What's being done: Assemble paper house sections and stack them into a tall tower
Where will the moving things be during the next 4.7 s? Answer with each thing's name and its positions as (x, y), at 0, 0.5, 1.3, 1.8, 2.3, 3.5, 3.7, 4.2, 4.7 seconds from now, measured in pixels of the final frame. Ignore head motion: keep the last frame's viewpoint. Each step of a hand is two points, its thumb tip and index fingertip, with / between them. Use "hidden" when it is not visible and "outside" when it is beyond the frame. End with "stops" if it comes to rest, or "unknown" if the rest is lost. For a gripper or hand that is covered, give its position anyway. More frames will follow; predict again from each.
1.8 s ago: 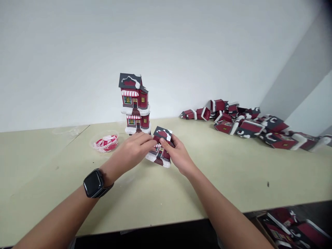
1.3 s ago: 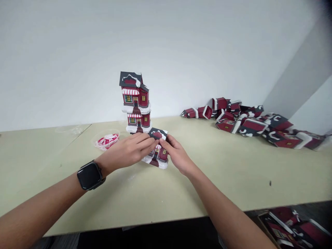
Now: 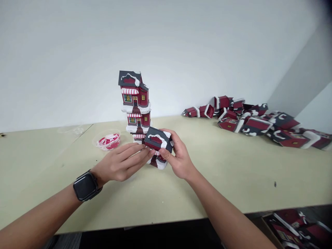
red paper house with snowy roof: (158, 147) (158, 148) (156, 149) (154, 155) (112, 50) (126, 59) stops
red and white striped awning: (156, 153) (156, 154) (156, 149) (153, 152) (110, 47) (121, 52) (122, 51) (122, 55) (122, 56)
left hand: (142, 157)/(155, 157) (142, 157)/(155, 159) (140, 151)/(153, 150) (157, 153)/(156, 145) (107, 44)/(107, 39) (118, 48)/(123, 55) (117, 47)/(123, 56) (119, 49)/(122, 58) (119, 50)/(123, 60)
right hand: (158, 147)/(159, 133) (158, 148)/(158, 133) (152, 151)/(156, 136) (154, 155)/(153, 141) (170, 134)/(162, 129) (169, 132)/(157, 137) stops

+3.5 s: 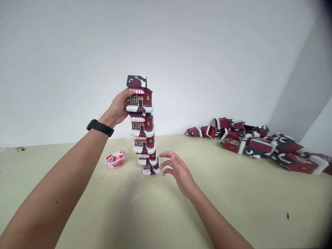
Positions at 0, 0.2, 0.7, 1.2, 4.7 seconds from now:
red paper house with snowy roof: (140, 95) (140, 96) (139, 97) (139, 97) (123, 115)
stack of red paper houses: (145, 143) (145, 143) (145, 143) (145, 143) (139, 153)
right hand: (171, 153)/(162, 157) (171, 153)/(162, 158) (171, 153)/(162, 157) (170, 153)/(162, 158) (144, 143)/(160, 112)

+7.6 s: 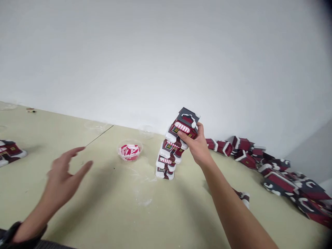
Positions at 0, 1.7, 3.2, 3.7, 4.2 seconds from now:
red paper house with snowy roof: (242, 199) (178, 210) (175, 194) (174, 196) (175, 193)
stack of red paper houses: (176, 144) (183, 140) stops
right hand: (179, 131)/(190, 123) (171, 221)/(190, 188) (172, 191)/(171, 180) (172, 194)/(171, 183) (171, 194)/(173, 179)

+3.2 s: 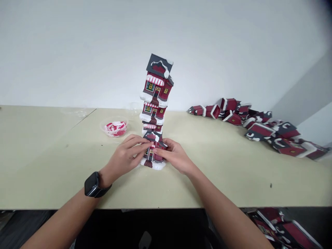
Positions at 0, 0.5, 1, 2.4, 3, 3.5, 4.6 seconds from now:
left hand: (146, 148)/(155, 145) (143, 148)/(153, 149) (143, 149)/(154, 149) (146, 147)/(152, 146) (145, 146)/(152, 143) (150, 145)/(152, 141) (147, 150)/(155, 152)
right hand: (152, 149)/(154, 143) (152, 151)/(154, 145) (152, 152)/(155, 141) (156, 148)/(154, 145) (154, 150)/(156, 143) (157, 144)/(156, 145) (153, 150)/(154, 144)

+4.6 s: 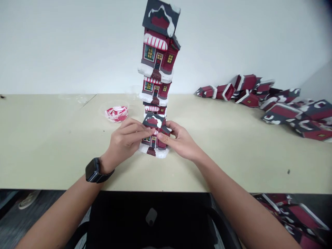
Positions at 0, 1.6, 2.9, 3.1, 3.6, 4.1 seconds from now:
red paper house with snowy roof: (156, 136) outside outside outside outside outside
red and white striped awning: (153, 131) outside outside outside outside outside
left hand: (147, 133)/(156, 136) (130, 127)/(138, 124) (139, 126)/(144, 132) stops
right hand: (154, 134)/(156, 128) outside outside outside outside outside

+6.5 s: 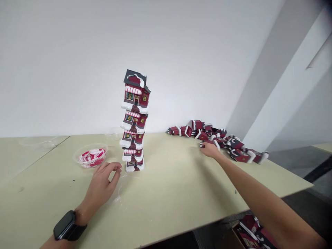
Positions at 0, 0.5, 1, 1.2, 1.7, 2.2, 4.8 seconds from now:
red paper house with snowy roof: (209, 145) (202, 147) (192, 138) (185, 132) (166, 152) (157, 153) (161, 154)
stack of red paper houses: (133, 141) (133, 141) (133, 141) (133, 141) (133, 141) (133, 141) (138, 136)
left hand: (118, 170)/(120, 170) (118, 170)/(119, 170) (115, 170)/(119, 170) (115, 171)/(119, 171) (110, 165)/(112, 164) (132, 97)/(136, 90) (142, 162)/(127, 146)

